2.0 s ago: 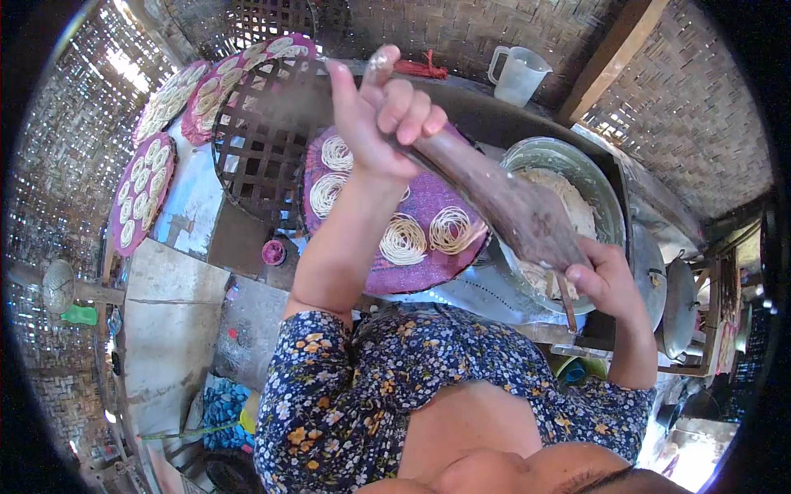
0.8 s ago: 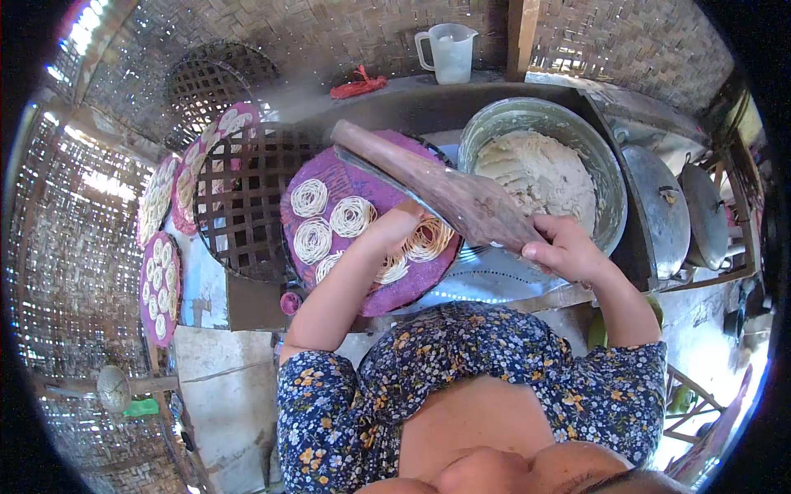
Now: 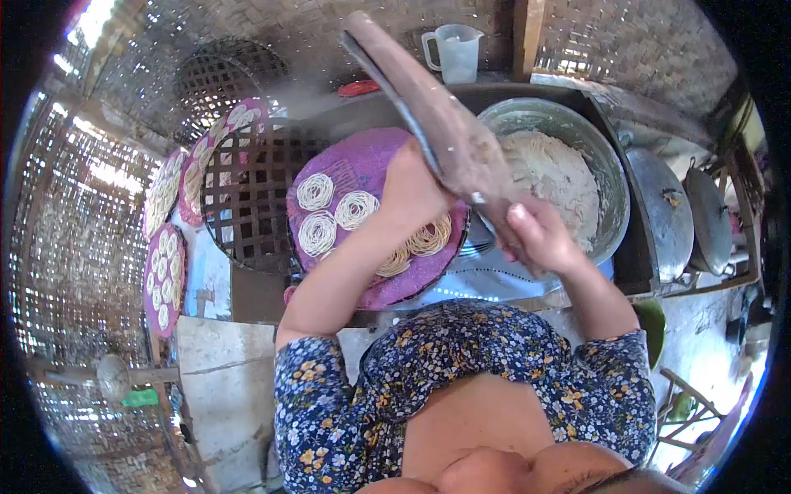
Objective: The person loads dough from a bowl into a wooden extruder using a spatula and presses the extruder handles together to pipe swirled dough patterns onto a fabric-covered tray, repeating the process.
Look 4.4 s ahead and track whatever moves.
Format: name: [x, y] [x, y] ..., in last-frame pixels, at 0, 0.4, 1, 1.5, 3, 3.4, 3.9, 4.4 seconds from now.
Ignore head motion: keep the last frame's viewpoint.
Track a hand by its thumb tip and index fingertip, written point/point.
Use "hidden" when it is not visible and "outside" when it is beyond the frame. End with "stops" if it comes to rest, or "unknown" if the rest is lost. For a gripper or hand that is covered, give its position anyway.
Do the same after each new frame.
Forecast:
wooden extruder handle with white plunger: [451, 138] [571, 217] [662, 222] [564, 186] [486, 248] [538, 244] [506, 225] [521, 234]
wooden extruder handle with metal barrel: [420, 138] [532, 189] [482, 186] [427, 170] [439, 197] [513, 203] [474, 176] [498, 190]
wooden-handled spatula: [568, 266] [568, 266] [568, 266] [555, 243] [614, 218] [650, 185] [672, 209] [635, 194]
left hand: [459, 175]/[444, 144] [496, 185]/[494, 176] [501, 218]/[504, 185] [490, 173]/[477, 143] [457, 208]/[452, 182] [526, 214]/[520, 172] [488, 187]/[481, 154] [515, 191]/[501, 163]
right hand: [511, 207]/[494, 220] [544, 204]/[559, 180] [728, 235]/[741, 226] [556, 254]/[564, 241] [641, 234]/[633, 220] [656, 190]/[653, 169] [662, 193]/[676, 186] [607, 187]/[611, 175]

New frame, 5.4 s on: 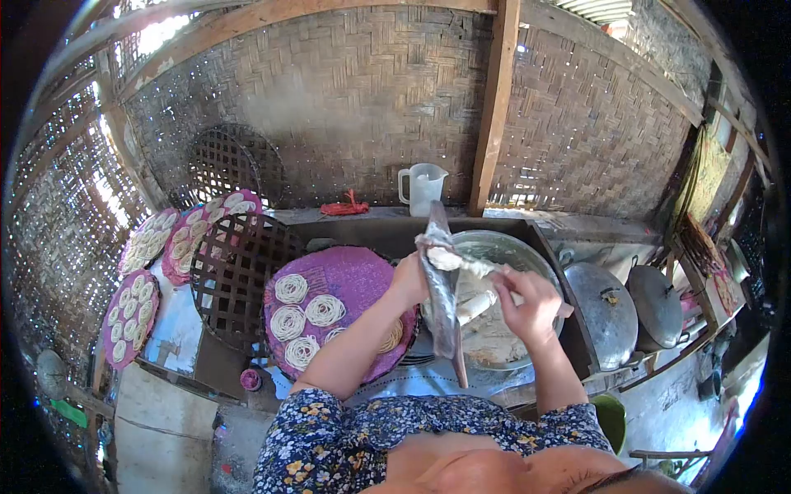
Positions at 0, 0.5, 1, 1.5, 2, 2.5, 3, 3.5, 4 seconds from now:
wooden extruder handle with white plunger: [467, 314] [457, 318] [434, 295] [520, 286] [525, 279] [513, 282] [523, 275] [469, 278] [428, 283]
wooden extruder handle with metal barrel: [439, 272] [430, 272] [344, 237] [359, 307] [431, 303] [440, 297] [422, 295] [422, 292] [409, 301]
wooden-handled spatula: [497, 275] [484, 294] [502, 336] stops
left hand: [443, 279]/[441, 263] [429, 261]/[435, 259] [368, 253]/[374, 231] [374, 321]/[398, 290] [437, 318]/[441, 296] [445, 320]/[449, 291] [433, 315]/[436, 287] [429, 320]/[424, 304] [418, 331]/[410, 309]
right hand: [504, 282]/[508, 274] [493, 302]/[498, 295] [501, 315]/[464, 310] [514, 289]/[516, 278] [528, 281]/[523, 272] [507, 301]/[528, 249] [515, 303]/[540, 238] [469, 332]/[490, 267] [436, 340]/[446, 276]

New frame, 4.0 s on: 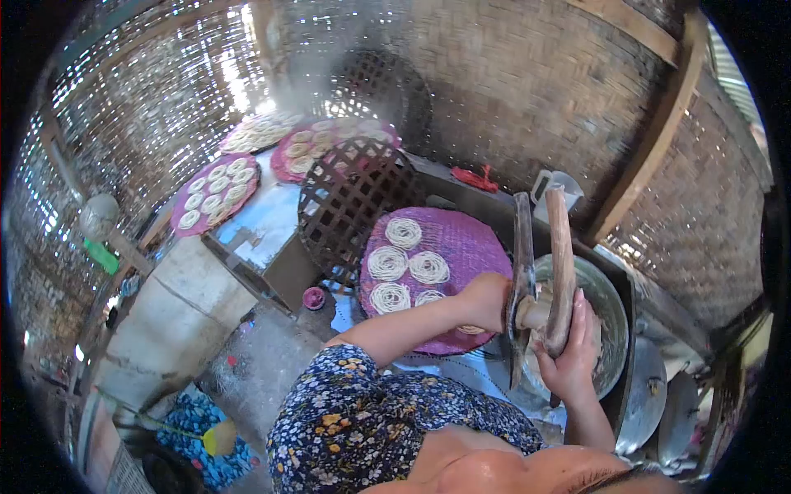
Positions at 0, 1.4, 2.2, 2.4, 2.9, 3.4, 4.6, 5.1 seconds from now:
wooden extruder handle with white plunger: [559, 290] [444, 275] [522, 251] [504, 260] [496, 246] [508, 243] [540, 273] [532, 234]
wooden extruder handle with metal barrel: [520, 296] [409, 269] [493, 264] [480, 271] [471, 249] [479, 241] [513, 258] [512, 241]
left hand: [516, 327]/[517, 304] [440, 309]/[441, 261] [441, 152]/[470, 159] [425, 173]/[448, 185] [404, 153]/[425, 165] [404, 140]/[423, 158] [496, 279]/[489, 288] [458, 132]/[500, 133]
right hand: [535, 344]/[581, 292] [517, 354]/[498, 357] [559, 304]/[528, 313] [534, 303]/[517, 315] [535, 306]/[525, 303] [543, 319]/[538, 288] [558, 336]/[556, 316] [563, 277]/[541, 298]

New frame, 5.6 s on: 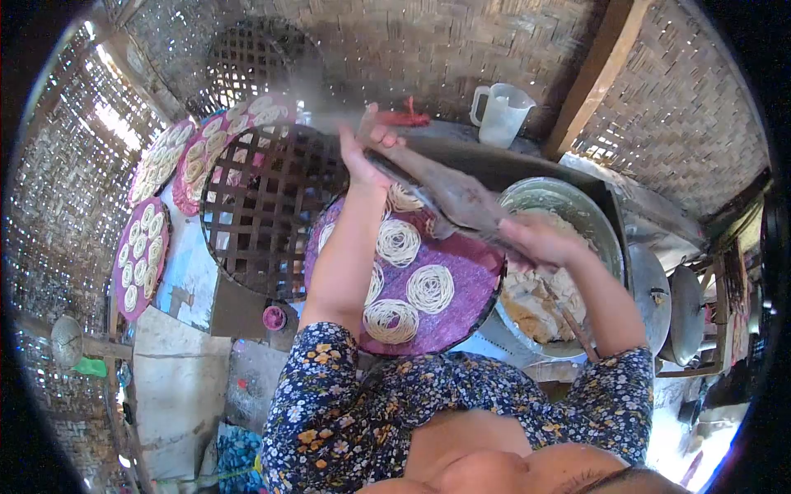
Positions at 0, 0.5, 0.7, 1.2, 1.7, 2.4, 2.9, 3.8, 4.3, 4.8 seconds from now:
wooden extruder handle with white plunger: [457, 195] [463, 184] [463, 168] [476, 197] [483, 193] [518, 177] [613, 141] [622, 327] [655, 277] [550, 295]
wooden extruder handle with metal barrel: [435, 212] [433, 192] [429, 172] [437, 196] [442, 182] [486, 156] [554, 193] [534, 280] [513, 252] [446, 273]
wooden-handled spatula: [570, 321] [570, 321] [570, 321] [570, 321] [570, 321] [570, 321] [570, 321] [570, 321] [570, 321] [551, 289]
left hand: [334, 122]/[373, 103] [312, 107]/[358, 89] [300, 94]/[340, 72] [329, 109]/[369, 92] [466, 182]/[469, 182] [449, 212]/[445, 187] [541, 191]/[527, 175] [500, 300]/[506, 281] [522, 282]/[532, 249] [488, 275]/[480, 237]
right hand: [500, 225]/[508, 251] [517, 224]/[517, 230] [513, 207]/[517, 195] [521, 238]/[524, 233] [527, 237]/[533, 242] [548, 227]/[549, 234] [592, 195]/[583, 189] [644, 279]/[659, 249] [699, 292]/[706, 297] [554, 306]/[560, 294]

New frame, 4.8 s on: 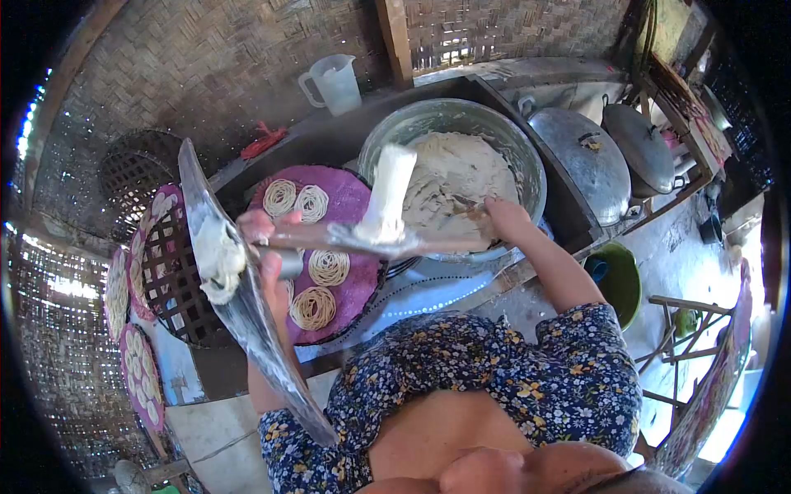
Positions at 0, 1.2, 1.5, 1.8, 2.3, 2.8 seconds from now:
wooden extruder handle with white plunger: [381, 232] [400, 268] [415, 266] [422, 262] stops
wooden extruder handle with metal barrel: [235, 278] [350, 245] [370, 245] [370, 231] [360, 224] [369, 223]
wooden-handled spatula: [476, 207] [489, 185] [468, 189] [508, 171] [419, 186] [473, 187]
left hand: [275, 258]/[260, 228] [367, 253]/[348, 219] [396, 260]/[375, 215] [392, 239]/[371, 204] [370, 229]/[358, 200] [382, 229]/[366, 209]
right hand: [490, 222]/[491, 207] [521, 200]/[502, 186] [501, 201]/[486, 175] [431, 242]/[429, 222] [467, 171]/[479, 167] [424, 242]/[421, 238]

